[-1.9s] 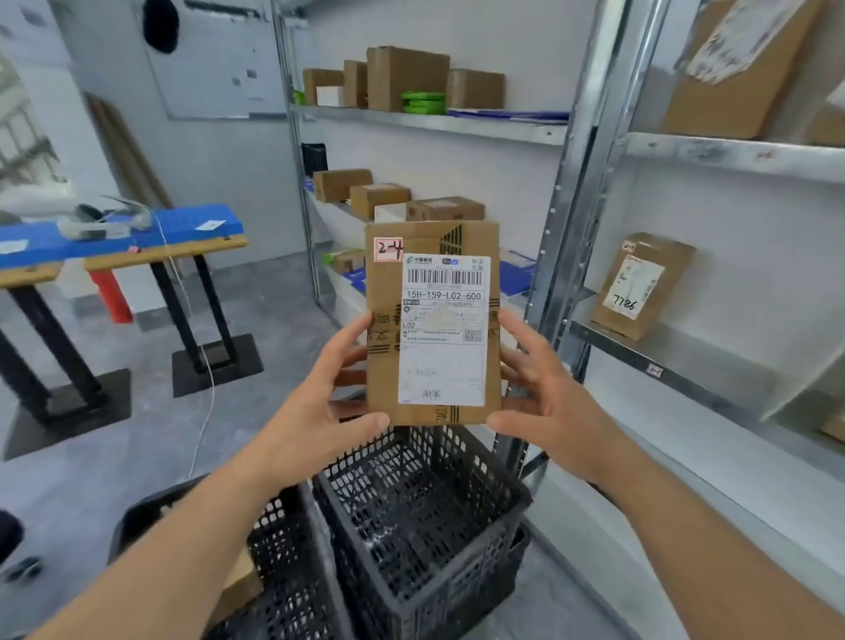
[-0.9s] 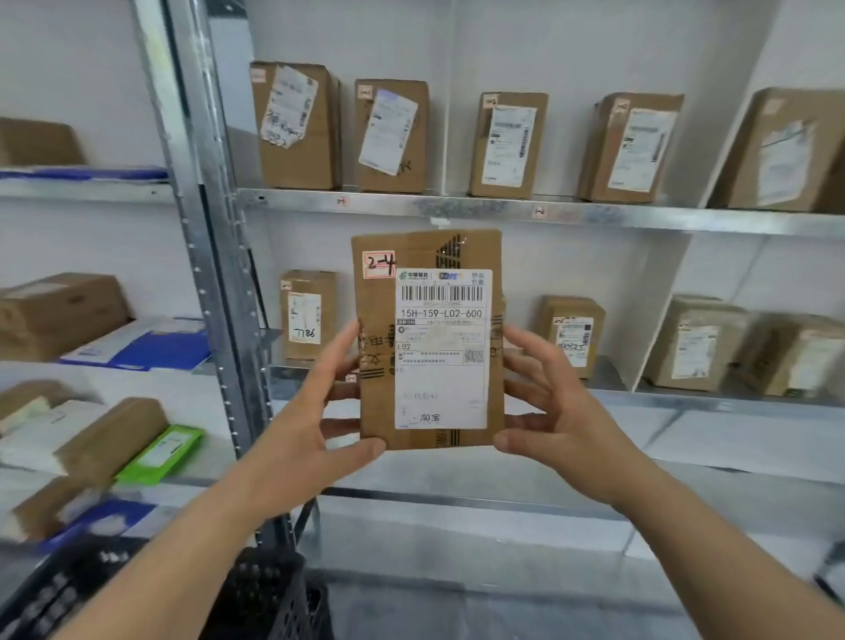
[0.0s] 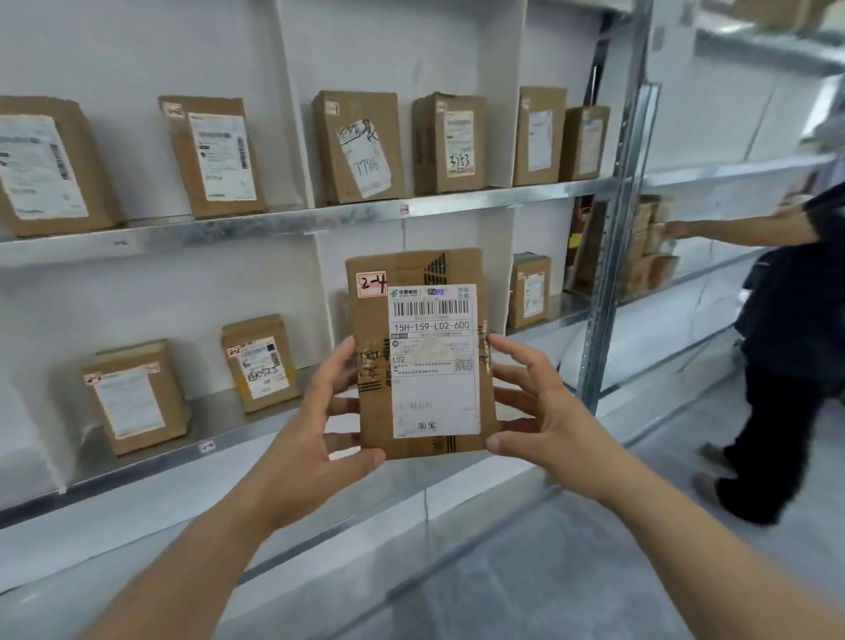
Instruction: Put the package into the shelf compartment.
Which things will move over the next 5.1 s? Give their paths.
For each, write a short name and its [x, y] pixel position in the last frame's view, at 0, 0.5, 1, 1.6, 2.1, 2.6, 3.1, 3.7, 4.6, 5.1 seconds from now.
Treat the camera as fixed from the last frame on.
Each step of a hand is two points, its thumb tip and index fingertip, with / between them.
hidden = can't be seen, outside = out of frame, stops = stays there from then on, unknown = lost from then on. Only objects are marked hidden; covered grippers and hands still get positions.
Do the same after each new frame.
cardboard box with black print, tagged 2-4: [421, 354] [555, 321] [509, 277] [545, 258] [591, 265] [626, 274] [621, 276] [579, 278] stops
left hand: [387, 448]/[353, 334] [518, 394]/[509, 309] [488, 330]/[478, 268] [533, 302]/[520, 251] [578, 313]/[567, 265] [618, 316]/[602, 274] [614, 314]/[610, 279] [571, 313]/[575, 282] [578, 316]/[568, 295] [634, 344]/[617, 346]
right hand: [486, 442]/[487, 338] [593, 392]/[598, 312] [538, 327]/[540, 271] [565, 300]/[568, 253] [606, 301]/[606, 257] [642, 309]/[635, 269] [632, 309]/[624, 271] [589, 300]/[587, 274] [597, 307]/[589, 286] [652, 359]/[639, 347]

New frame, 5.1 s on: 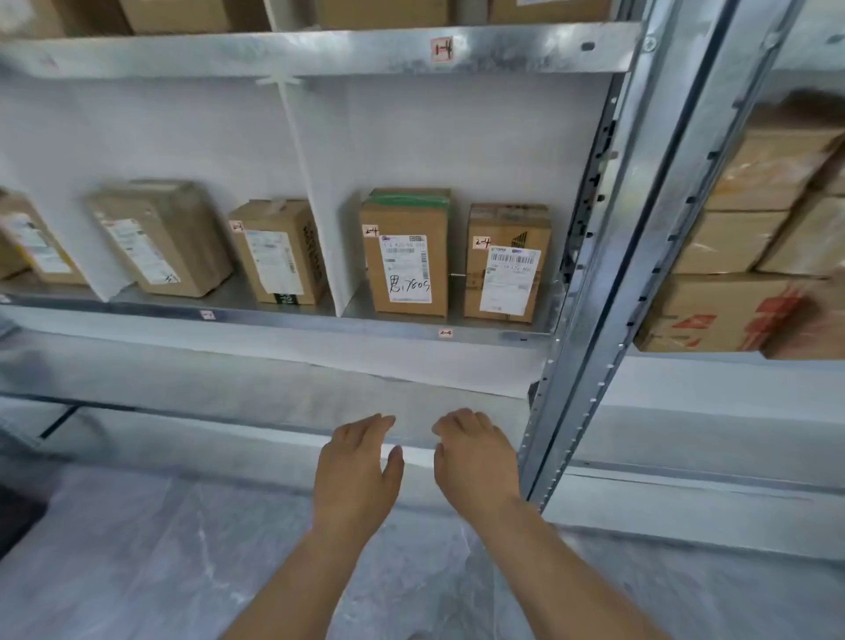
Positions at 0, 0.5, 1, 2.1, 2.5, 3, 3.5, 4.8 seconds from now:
left hand: [396, 452]/[390, 433] [244, 526]/[203, 482] outside outside outside outside outside outside
right hand: [450, 495]/[438, 461] [263, 500]/[260, 436] outside outside outside outside outside outside

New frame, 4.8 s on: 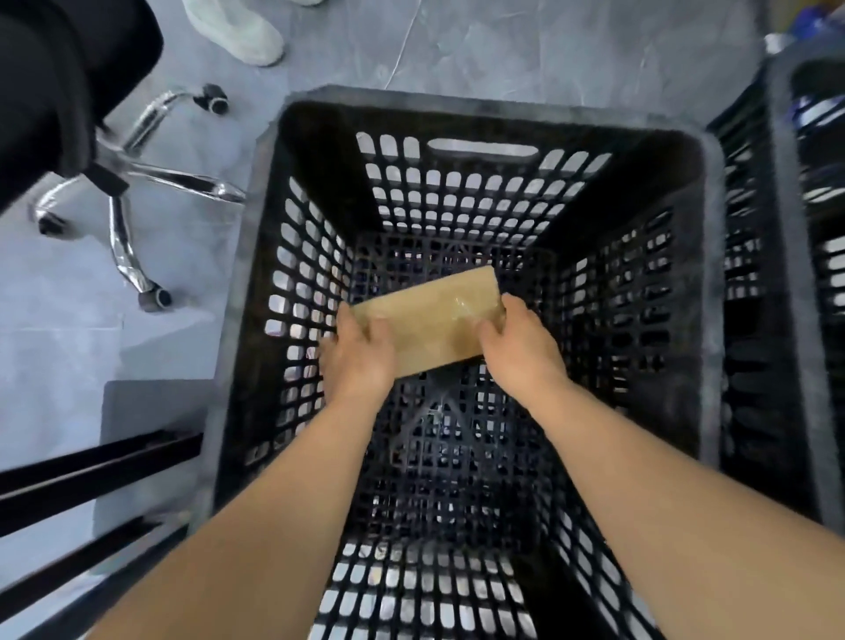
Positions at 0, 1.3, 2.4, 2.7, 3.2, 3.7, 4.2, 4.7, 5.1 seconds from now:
cardboard box marked 0325, tagged 2-1: [428, 322] [436, 400] [431, 386] [438, 332] hidden hidden hidden hidden hidden
left hand: [372, 314]/[338, 298] [374, 398]/[333, 384] [411, 451]/[390, 373] [419, 425]/[372, 312] unknown
right hand: [483, 312]/[499, 294] [487, 391]/[505, 382] [463, 447]/[472, 362] [484, 411]/[498, 304] unknown

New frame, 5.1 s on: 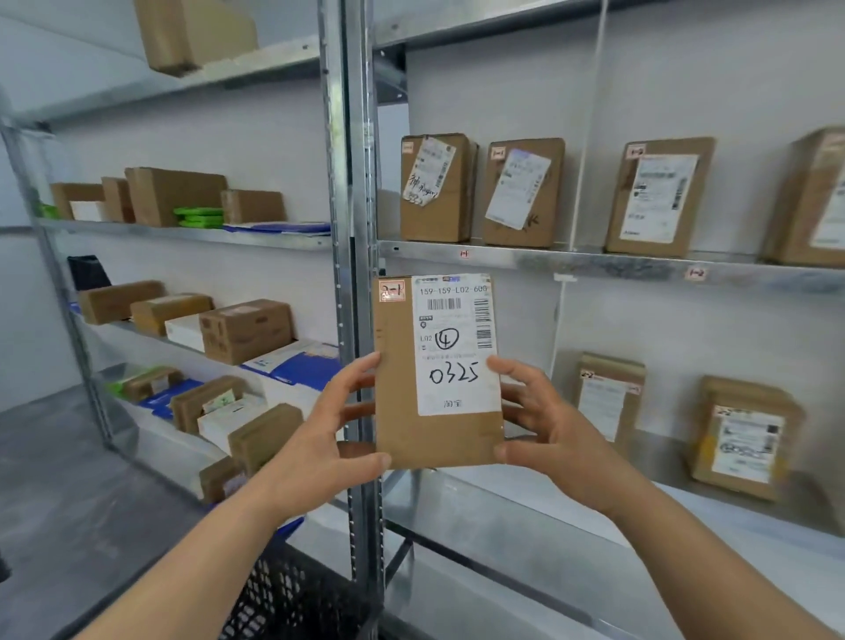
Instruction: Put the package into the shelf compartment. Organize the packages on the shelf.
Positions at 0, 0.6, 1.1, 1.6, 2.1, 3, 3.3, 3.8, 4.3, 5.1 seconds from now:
cardboard box marked 0325, tagged 2-1: [437, 371] [477, 365] [452, 379] [479, 387] [490, 388] [498, 384] stops
left hand: [395, 457]/[378, 351] [437, 426]/[431, 346] [415, 423]/[417, 360] [449, 425]/[450, 371] [462, 422]/[465, 379] [464, 417]/[471, 388] [456, 419]/[463, 400] [434, 330]/[442, 308] [453, 278]/[451, 245] [401, 225]/[394, 198]
right hand: [486, 452]/[485, 361] [516, 431]/[514, 359] [474, 433]/[478, 378] [499, 435]/[499, 389] [503, 432]/[499, 396] [514, 428]/[512, 404] [493, 426]/[492, 410] [461, 346]/[462, 330] [472, 284]/[483, 248] [465, 227]/[465, 223]

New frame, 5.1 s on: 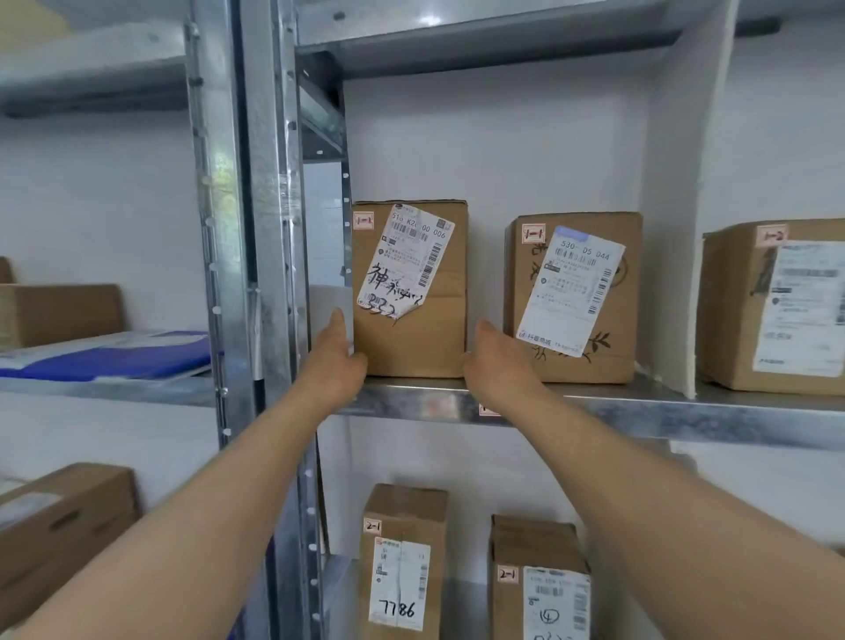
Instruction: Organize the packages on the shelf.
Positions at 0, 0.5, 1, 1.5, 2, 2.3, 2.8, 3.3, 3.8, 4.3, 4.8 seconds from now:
cardboard box with leaf print, tagged 1-1: [574, 297] [574, 297] [574, 297] [572, 298] [563, 297] [557, 297] stops
cardboard box with black scribble, tagged 1-2: [779, 306] [779, 306] [779, 306] [779, 306] [779, 306] [779, 306] [779, 306] [779, 306] [759, 305] [727, 305] [749, 304]
left hand: [355, 352]/[337, 303] [344, 363]/[348, 306] [401, 347]/[382, 299] [541, 346]/[510, 287] [530, 362]/[517, 286] [522, 367]/[500, 281] [522, 369]/[501, 282] [569, 345]/[559, 290] [832, 338]/[808, 260] [764, 367]/[750, 295] [778, 368]/[712, 292]
right hand: [483, 355]/[477, 347] [469, 360]/[454, 363] [502, 353]/[502, 338] [596, 345]/[640, 287] [611, 362]/[627, 314] [616, 364]/[634, 293] [621, 365]/[624, 292] [673, 369]/[676, 323] outside outside/[840, 341] outside

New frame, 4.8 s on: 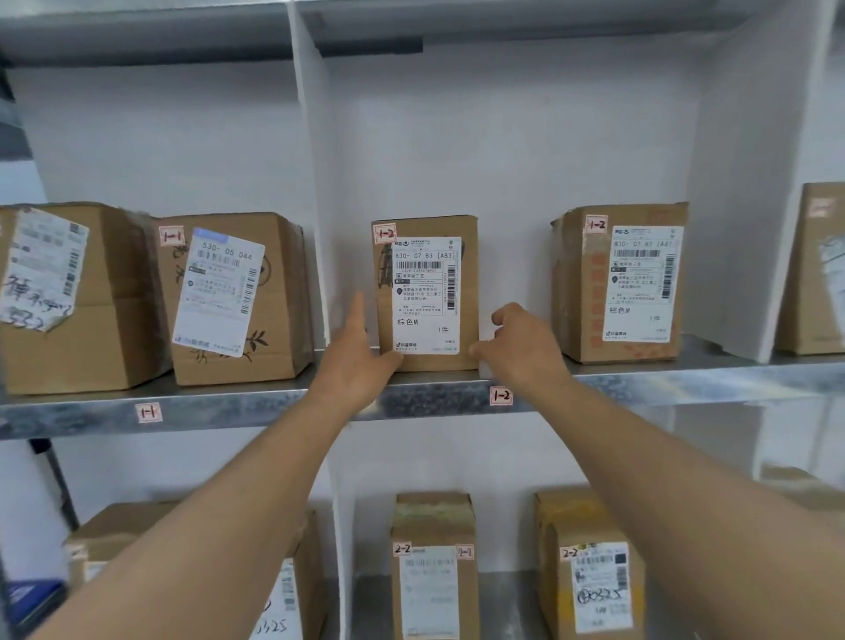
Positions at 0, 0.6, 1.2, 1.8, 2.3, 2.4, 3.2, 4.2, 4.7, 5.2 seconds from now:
cardboard box with black scribble, tagged 1-2: [426, 293] [397, 295] [397, 295] [397, 295] [397, 295] [397, 295] [397, 295] [397, 295] [397, 295] hidden
cardboard box with orange tape, tagged 1-2: [622, 282] [607, 285] [598, 285] [616, 282] stops
cardboard box marked 7786, tagged 1-3: [815, 269] [815, 269] [815, 269] [815, 269] [815, 269] [815, 269] [805, 268] [837, 266] stops
left hand: [403, 350]/[360, 285] [559, 326]/[532, 267] [599, 337]/[591, 279] [602, 339]/[567, 280] [776, 329]/[751, 274] [840, 330]/[813, 278] [836, 334]/[809, 266] outside outside outside
right hand: [477, 343]/[491, 320] [661, 314]/[671, 298] [672, 326]/[664, 311] [687, 331]/[691, 304] [824, 316]/[814, 298] outside outside outside outside outside

